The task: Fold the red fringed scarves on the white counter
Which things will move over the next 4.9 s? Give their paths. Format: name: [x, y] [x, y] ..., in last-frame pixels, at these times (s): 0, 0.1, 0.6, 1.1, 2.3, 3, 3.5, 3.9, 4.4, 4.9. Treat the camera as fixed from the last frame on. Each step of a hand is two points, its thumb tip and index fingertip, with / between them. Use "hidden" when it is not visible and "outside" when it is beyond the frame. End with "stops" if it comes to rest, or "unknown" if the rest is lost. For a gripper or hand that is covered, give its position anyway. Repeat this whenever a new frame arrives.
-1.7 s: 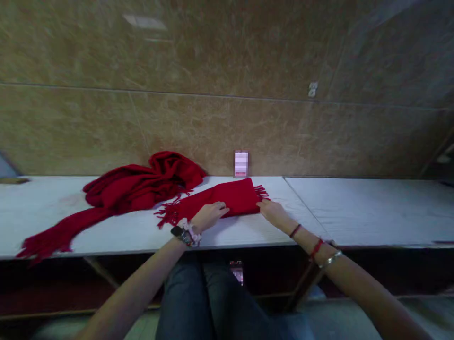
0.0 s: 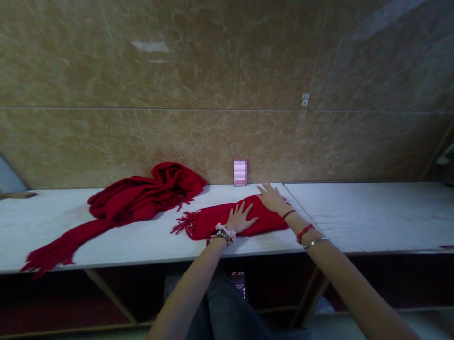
red fringed scarf: [234, 216] [236, 216] [238, 216] [237, 217] [243, 216] stops
left hand: [258, 218]/[252, 204] [258, 217]/[252, 205] [216, 212]/[209, 207] [193, 211]/[186, 212] [205, 238]/[210, 226] [174, 229]/[185, 218] [190, 233]/[195, 217] [159, 224]/[169, 208] [192, 222]/[192, 215] [191, 221]/[197, 221]
right hand: [259, 196]/[258, 188] [253, 202]/[251, 195] [257, 204]/[256, 198] [257, 203]/[257, 198] [224, 221]/[221, 215] [225, 221]/[222, 215] [225, 221]/[222, 216] [225, 221]/[221, 216] [223, 225]/[219, 220] [223, 224]/[219, 220]

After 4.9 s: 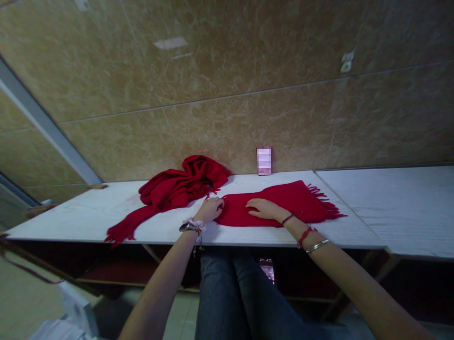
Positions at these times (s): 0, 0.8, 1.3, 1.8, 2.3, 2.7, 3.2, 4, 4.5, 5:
left hand: [218, 209]/[224, 209] [202, 205]/[201, 203] [195, 213]/[195, 211] [218, 216]/[222, 210] [224, 215]/[227, 216] [207, 210]/[201, 211] [229, 210]/[228, 203] [223, 223]/[229, 215] [226, 223]/[233, 224] [226, 221]/[228, 223]
right hand: [249, 213]/[244, 209] [249, 213]/[244, 209] [249, 212]/[245, 208] [249, 212]/[245, 208] [249, 212]/[245, 208] [249, 212]/[245, 208] [249, 212]/[245, 208] [249, 228]/[242, 218] [271, 225]/[262, 219] [273, 217]/[268, 221]

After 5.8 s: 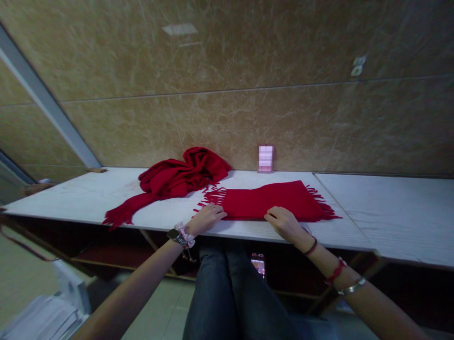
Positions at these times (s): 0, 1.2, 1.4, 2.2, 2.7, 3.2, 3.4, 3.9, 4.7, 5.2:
left hand: [221, 216]/[225, 216] [221, 211]/[224, 216] [236, 198]/[239, 195] [223, 199]/[220, 194] [222, 200]/[221, 197] [223, 200]/[222, 196] [223, 200]/[221, 195] [207, 199]/[206, 197] [210, 199]/[214, 198] [217, 215]/[222, 208]
right hand: [268, 217]/[267, 222] [264, 221]/[259, 219] [261, 210]/[258, 209] [282, 193]/[280, 189] [283, 193]/[281, 190] [258, 202]/[254, 194] [240, 221]/[238, 210] [235, 226]/[231, 212] [226, 209]/[224, 209] [230, 197]/[229, 199]

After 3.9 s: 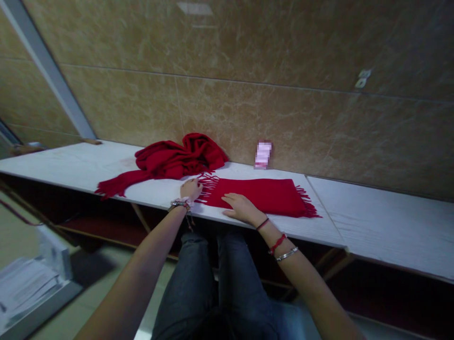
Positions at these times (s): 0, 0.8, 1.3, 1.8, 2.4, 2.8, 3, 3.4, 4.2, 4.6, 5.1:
red fringed scarf: [254, 195] [257, 196] [256, 196] [258, 195] [259, 194] [277, 195] [280, 194] [280, 195] [277, 196] [250, 192] [247, 192]
left hand: [200, 184]/[200, 182] [204, 184]/[207, 184] [208, 200]/[214, 193] [214, 202]/[219, 203] [216, 192]/[220, 193] [283, 181]/[287, 183] [303, 205]/[306, 205] [280, 201]/[283, 183] [255, 193]/[258, 182] [239, 184]/[240, 178] [254, 187]/[257, 187]
right hand: [224, 211]/[221, 198] [218, 195]/[215, 195] [223, 185]/[222, 187] [221, 180]/[219, 179] [232, 169]/[230, 168] [284, 162]/[284, 157] [298, 183]/[298, 179] [293, 178]/[294, 173] [289, 177]/[285, 172] [271, 179]/[266, 174] [257, 185]/[252, 178]

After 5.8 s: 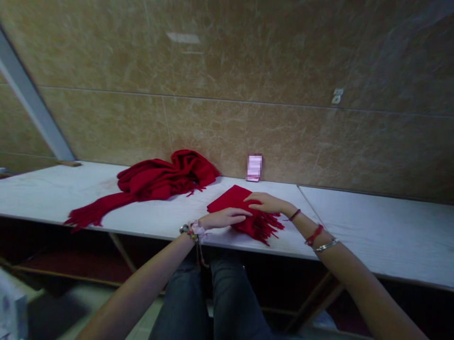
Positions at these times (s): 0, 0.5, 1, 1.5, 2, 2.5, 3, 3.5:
left hand: [243, 217]/[250, 217] [229, 204]/[232, 199] [225, 206]/[227, 200] [227, 208]/[225, 203] [242, 200]/[238, 194] [235, 201]/[229, 194] [250, 205]/[250, 196] [233, 200]/[227, 195]
right hand: [250, 207]/[243, 204] [259, 223]/[252, 221] [237, 219]/[231, 209] [270, 217]/[264, 220] [256, 204]/[253, 195] [254, 201]/[251, 195] [268, 190]/[264, 186] [261, 204]/[256, 199]

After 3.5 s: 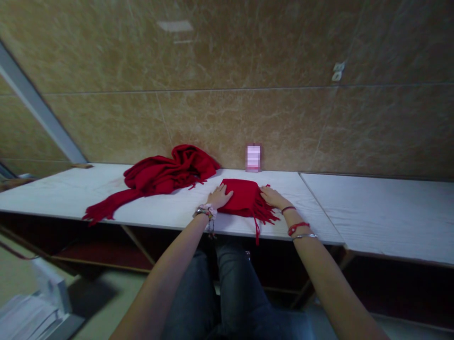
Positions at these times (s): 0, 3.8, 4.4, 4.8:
red fringed scarf: [239, 196] [232, 191] [214, 197] [216, 198]
left hand: [232, 191]/[227, 187] [216, 187]/[215, 176] unknown
right hand: [260, 193]/[256, 189] [266, 205]/[264, 195] [278, 199]/[274, 188] unknown

